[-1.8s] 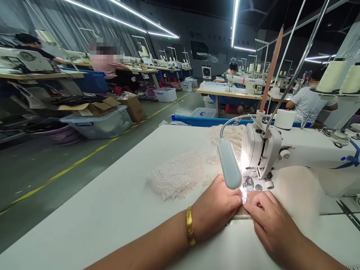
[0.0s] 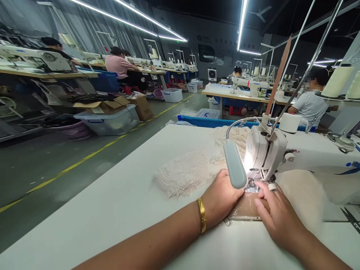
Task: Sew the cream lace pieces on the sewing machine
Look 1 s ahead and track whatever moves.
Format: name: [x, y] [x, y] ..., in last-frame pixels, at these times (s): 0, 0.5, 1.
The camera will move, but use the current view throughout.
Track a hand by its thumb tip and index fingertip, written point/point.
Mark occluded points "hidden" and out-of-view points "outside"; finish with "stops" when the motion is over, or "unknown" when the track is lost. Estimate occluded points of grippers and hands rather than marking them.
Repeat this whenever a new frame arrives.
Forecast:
cream lace piece: [239, 164] [234, 146] [230, 133]
left hand: [241, 189]/[243, 196] [243, 179]/[242, 183] [246, 143]/[244, 138]
right hand: [261, 199]/[252, 186] [261, 202]/[254, 191] [259, 206]/[251, 201]

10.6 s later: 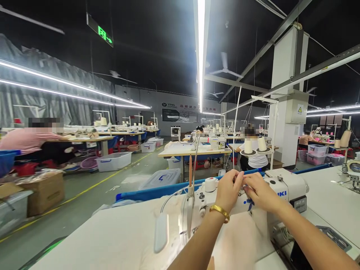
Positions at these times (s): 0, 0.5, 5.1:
left hand: [242, 172]/[242, 181] [234, 170]/[235, 178] unknown
right hand: [247, 187]/[241, 188] [231, 178]/[230, 172] unknown

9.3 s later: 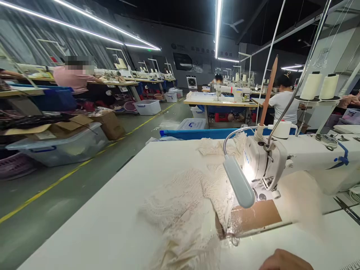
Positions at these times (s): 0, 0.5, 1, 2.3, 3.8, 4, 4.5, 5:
cream lace piece: [197, 225] [197, 225] [205, 243] [216, 240] [216, 247] [216, 249] stops

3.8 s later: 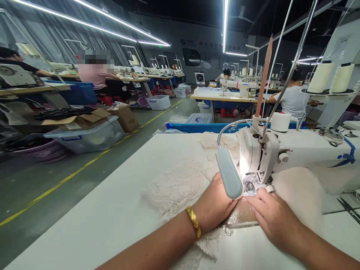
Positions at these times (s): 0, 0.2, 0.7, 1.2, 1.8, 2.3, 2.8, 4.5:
cream lace piece: [211, 236] [211, 238] [209, 239] [209, 240] [210, 240] [209, 239] [207, 239] [197, 242]
left hand: [240, 194]/[242, 198] [241, 195]/[243, 199] [241, 194]/[244, 198] [241, 195]/[244, 199] [241, 193]/[244, 197] [239, 196]/[236, 206] [236, 216]/[233, 228] [165, 243]/[174, 235]
right hand: [260, 206]/[252, 214] [260, 206]/[254, 215] [259, 205]/[254, 215] [264, 200]/[258, 207] [262, 195]/[267, 208] [283, 219]/[273, 218] unknown

